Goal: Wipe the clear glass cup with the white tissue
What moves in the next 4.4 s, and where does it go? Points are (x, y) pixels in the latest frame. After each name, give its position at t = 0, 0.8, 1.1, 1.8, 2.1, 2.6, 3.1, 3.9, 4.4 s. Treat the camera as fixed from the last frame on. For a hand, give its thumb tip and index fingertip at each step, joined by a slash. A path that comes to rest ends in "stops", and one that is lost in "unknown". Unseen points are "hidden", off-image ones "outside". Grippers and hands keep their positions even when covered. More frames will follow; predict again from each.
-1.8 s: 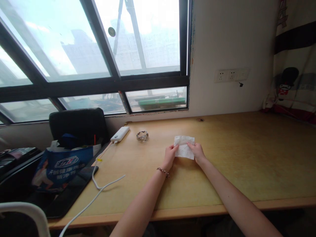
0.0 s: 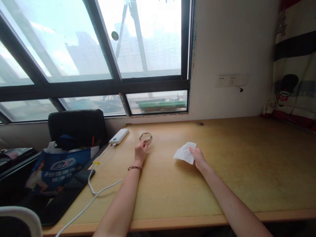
white tissue: (185, 153) (186, 152) (189, 154) (186, 147) (184, 145) (187, 150) (184, 154) (186, 154) (185, 157)
clear glass cup: (146, 139) (181, 145) (186, 147) (181, 149) (175, 148) (182, 152) (179, 153) stops
left hand: (149, 144)/(148, 141) (180, 155)/(182, 153) (183, 155)/(181, 147) (179, 151)/(179, 152) (178, 151)/(176, 150) (185, 158)/(181, 152) (180, 155)/(179, 156) (185, 158)/(183, 151) (177, 150)/(182, 153)

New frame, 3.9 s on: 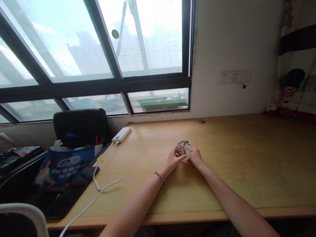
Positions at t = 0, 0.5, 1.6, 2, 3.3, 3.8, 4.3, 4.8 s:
left hand: (187, 155)/(184, 148) (179, 148)/(184, 150) (181, 149)/(186, 148) (175, 146)/(184, 151) (175, 146)/(180, 154) (186, 153)/(187, 149) (186, 156)/(186, 147) (185, 154)/(185, 147)

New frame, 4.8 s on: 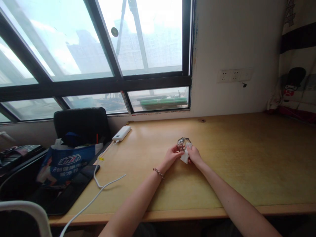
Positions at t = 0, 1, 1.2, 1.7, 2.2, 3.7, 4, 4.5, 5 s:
clear glass cup: (184, 145) (182, 146) (181, 147) (184, 147) (183, 147) (182, 147) (180, 149) (179, 152) (185, 146)
left hand: (184, 152)/(185, 145) (174, 143)/(181, 145) (172, 142)/(181, 147) (178, 145)/(185, 148) (181, 149)/(186, 149) (183, 150)/(185, 149) (178, 146)/(184, 150) (172, 142)/(181, 154) (185, 152)/(186, 150)

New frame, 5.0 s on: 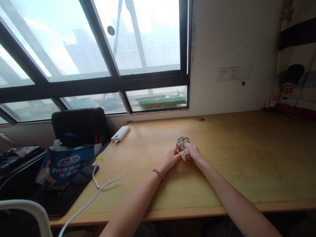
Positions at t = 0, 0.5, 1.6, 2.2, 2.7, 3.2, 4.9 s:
left hand: (184, 151)/(185, 149) (181, 147)/(184, 146) (184, 151)/(186, 146) (180, 147)/(183, 147) (177, 145)/(181, 150) (180, 147)/(182, 147) (181, 147)/(183, 150)

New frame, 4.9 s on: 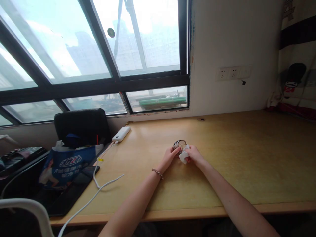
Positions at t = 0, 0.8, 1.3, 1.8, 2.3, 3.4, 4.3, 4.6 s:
white tissue: (184, 155) (183, 159) (183, 149) (180, 150) (179, 149) (176, 141) (180, 143) (179, 144)
clear glass cup: (180, 147) (177, 153) (188, 142) (182, 144) (183, 145) (184, 147) stops
left hand: (180, 148)/(183, 150) (172, 144)/(177, 157) (180, 148)/(181, 151) (182, 148)/(183, 154) (177, 146)/(180, 155) (179, 155)/(184, 148) (188, 158)/(182, 154) (186, 156)/(186, 150)
right hand: (183, 151)/(183, 152) (181, 154)/(181, 154) (187, 147)/(190, 144) (182, 147)/(185, 146) (185, 143)/(186, 146) (186, 143)/(185, 144) (188, 141)/(186, 145) (185, 143)/(186, 148)

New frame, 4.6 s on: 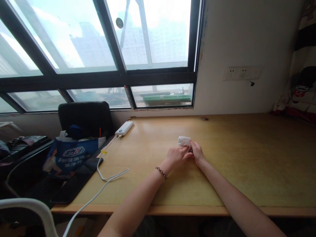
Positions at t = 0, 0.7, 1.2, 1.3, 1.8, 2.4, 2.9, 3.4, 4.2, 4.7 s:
white tissue: (184, 142) (183, 140) (177, 137) (177, 138) (179, 144) (176, 136) (187, 139) (175, 136) (178, 136) (182, 137)
clear glass cup: (189, 147) (190, 144) (192, 141) (191, 142) (181, 145) (185, 144) (196, 139) (188, 140) (184, 147) (187, 149)
left hand: (191, 154)/(191, 148) (189, 152)/(190, 142) (189, 150)/(185, 136) (186, 147)/(184, 136) (174, 139)/(182, 139) (180, 141)/(182, 137) (190, 152)/(195, 144) (182, 143)/(184, 138) (178, 140)/(182, 139) (185, 146)/(189, 144)
right hand: (190, 141)/(191, 146) (192, 139)/(194, 141) (194, 138)/(196, 138) (192, 139)/(195, 137) (182, 150)/(181, 142) (182, 152)/(188, 137) (191, 142)/(199, 132) (185, 148)/(192, 133) (182, 156)/(184, 139) (182, 156)/(184, 142)

